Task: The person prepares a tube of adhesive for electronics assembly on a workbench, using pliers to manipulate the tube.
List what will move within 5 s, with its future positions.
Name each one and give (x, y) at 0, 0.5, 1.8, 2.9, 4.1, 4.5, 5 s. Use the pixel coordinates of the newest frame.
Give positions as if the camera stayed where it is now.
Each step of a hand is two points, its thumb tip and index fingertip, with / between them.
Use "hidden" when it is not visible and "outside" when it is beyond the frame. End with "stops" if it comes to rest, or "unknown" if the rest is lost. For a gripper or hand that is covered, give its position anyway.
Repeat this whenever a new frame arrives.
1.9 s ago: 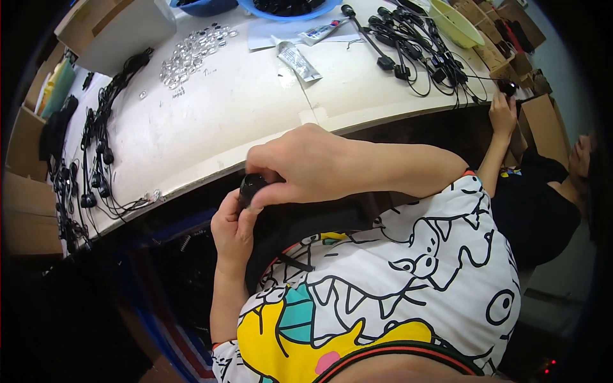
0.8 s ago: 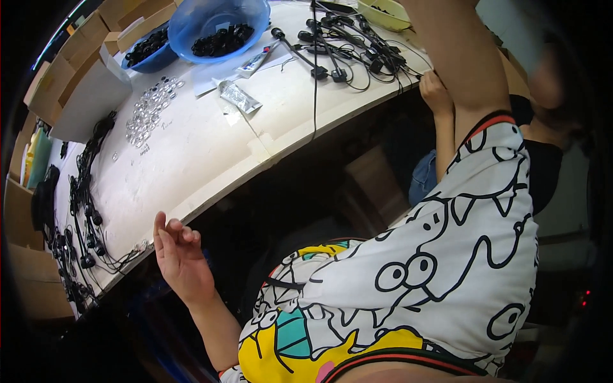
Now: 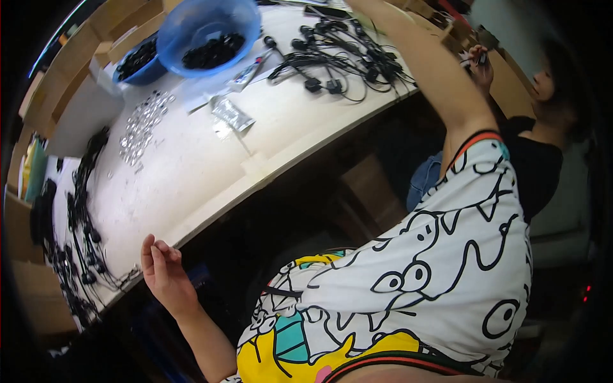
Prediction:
black gooseneck lamp with cable: hidden hidden (84, 192) (157, 255) (118, 334) (177, 279) (232, 257)
left hand: (153, 249)/(151, 233) (89, 259)/(85, 254) (85, 195)/(82, 188) (154, 307)/(143, 293) (114, 354)/(97, 314) (172, 291)/(173, 253) (248, 271)/(232, 251)
right hand: outside (263, 61)/(255, 52) (185, 183)/(180, 185) (204, 264)/(213, 261) (280, 239)/(276, 237) (221, 250)/(200, 244) (221, 262)/(226, 260)

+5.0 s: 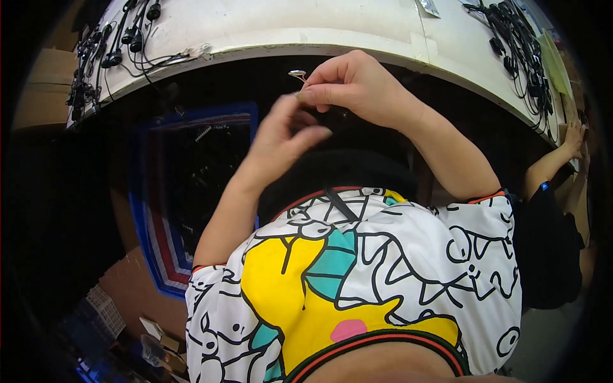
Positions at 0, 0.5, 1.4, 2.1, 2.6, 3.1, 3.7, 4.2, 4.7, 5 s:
black gooseneck lamp with cable: (321, 99) (320, 108) (314, 111) (325, 94) (324, 102) (325, 111) (326, 107) (298, 102) (271, 43) (272, 32)
white adhesive tube with nozzle: (428, 7) (428, 7) (428, 7) (428, 7) (428, 7) (428, 7) (428, 7) (428, 7) (428, 7) outside
left hand: (322, 128)/(316, 96) (278, 96)/(282, 92) (291, 109)/(295, 106) (313, 110)/(312, 114) (315, 114)/(313, 116) (301, 103)/(301, 112) (304, 104)/(302, 114) (315, 122)/(312, 91) (292, 32)/(291, 42) (319, 26)/(317, 19)
right hand: (305, 96)/(307, 100) (304, 98)/(305, 105) (306, 105)/(309, 112) (322, 93)/(317, 94) (335, 105)/(331, 99) (331, 114)/(323, 108) (321, 104)/(317, 100) (332, 91)/(332, 80) outside outside

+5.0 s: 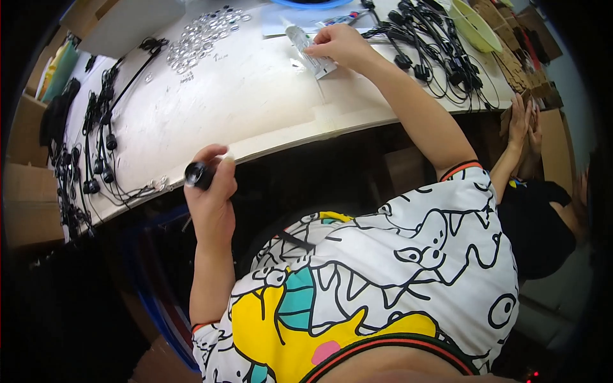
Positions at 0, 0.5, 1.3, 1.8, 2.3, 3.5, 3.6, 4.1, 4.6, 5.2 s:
black gooseneck lamp with cable: (199, 176) (230, 164) (208, 177) (207, 175) (207, 179) (236, 185) (239, 182) (259, 177) (286, 156) (271, 167)
white adhesive tube with nozzle: (308, 51) (249, 112) (254, 159) (248, 167) (250, 172) (281, 180) (283, 180) (300, 173) (326, 163) (422, 117)
left hand: (228, 158)/(226, 147) (258, 155)/(254, 147) (238, 162)/(229, 145) (239, 158)/(226, 146) (236, 164)/(225, 151) (270, 171)/(264, 158) (271, 171)/(266, 158) (298, 167)/(290, 159) (325, 156)/(316, 149) (292, 176)/(278, 151)
right hand: (307, 55)/(315, 50) (260, 146)/(257, 134) (248, 160)/(250, 166) (245, 170)/(249, 174) (245, 174)/(247, 178) (270, 164)/(279, 158) (272, 164)/(282, 159) (292, 167)/(305, 157) (323, 147)/(331, 152) (411, 89)/(415, 113)

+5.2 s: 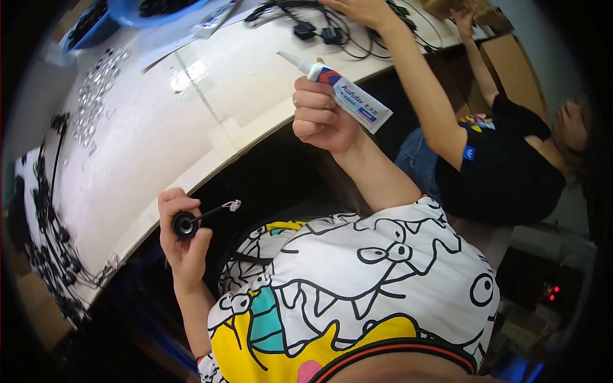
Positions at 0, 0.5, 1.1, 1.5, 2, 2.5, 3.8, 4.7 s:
black gooseneck lamp with cable: (186, 225) (173, 222) (191, 225) (197, 226) (184, 219) (179, 231) (220, 175) (196, 191)
white adhesive tube with nozzle: (345, 94) (298, 149) (239, 210) (233, 220) (241, 219) (254, 120) (247, 122) (370, 35)
left hand: (208, 227)/(189, 202) (164, 224)/(182, 206) (208, 219)/(203, 206) (213, 222)/(206, 209) (205, 217)/(201, 205) (203, 219)/(196, 211) (252, 166)/(243, 151) (229, 180)/(223, 161)
right hand: (320, 65)/(332, 93) (289, 128)/(291, 134) (211, 183)/(236, 208) (206, 193)/(225, 219) (209, 196)/(221, 216) (253, 96)/(252, 103) (259, 107)/(256, 102) (363, 30)/(355, 30)

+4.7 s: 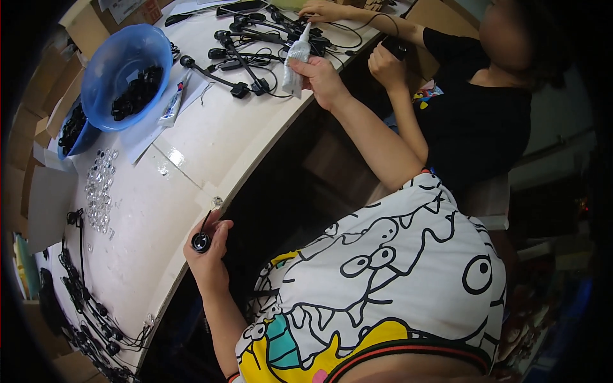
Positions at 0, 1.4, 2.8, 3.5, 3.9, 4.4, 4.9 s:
black gooseneck lamp with cable: (201, 242) (189, 293) (192, 275) (217, 271) (215, 264) (200, 264) (196, 270)
white adhesive tube with nozzle: (296, 63) (236, 104) stops
white adhesive tube with nozzle: (173, 103) (187, 98) (222, 265) (213, 230) (216, 222) (224, 240) (218, 255)
left hand: (224, 226)/(216, 213) (209, 289)/(186, 265) (209, 253)/(199, 244) (235, 256)/(227, 249) (232, 247)/(230, 247) (221, 244)/(209, 231) (214, 251)/(207, 246)
right hand: (290, 61)/(285, 64) (189, 79)/(200, 74) (234, 261)/(231, 252) (211, 219)/(209, 213) (221, 236)/(214, 230) (220, 232)/(227, 235) (222, 242)/(225, 239)

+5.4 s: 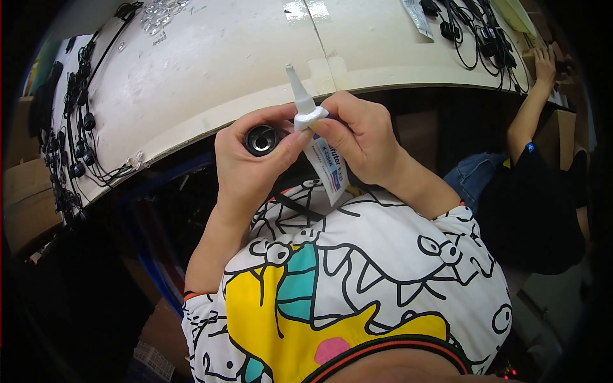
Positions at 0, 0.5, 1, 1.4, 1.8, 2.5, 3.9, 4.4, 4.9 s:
black gooseneck lamp with cable: (262, 141) (275, 153) (287, 156) (289, 156) (288, 158) (283, 151) (258, 151) (246, 166) (244, 150)
white adhesive tube with nozzle: (321, 151) (327, 160) (334, 166) (334, 169) (333, 167) (410, 118) (344, 184) (319, 173) (277, 137)
left hand: (304, 136)/(298, 112) (315, 152)/(309, 133) (324, 158)/(317, 139) (324, 157)/(315, 144) (321, 155)/(315, 144) (299, 177)/(287, 122) (281, 156)/(279, 129) (286, 169)/(280, 144) (284, 140)/(275, 127)
right hand: (312, 127)/(320, 121) (317, 144)/(329, 134) (322, 151)/(342, 144) (321, 152)/(342, 147) (324, 154)/(333, 146) (379, 77)/(393, 120) (304, 160)/(322, 175) (303, 158)/(309, 156) (300, 137)/(295, 128)

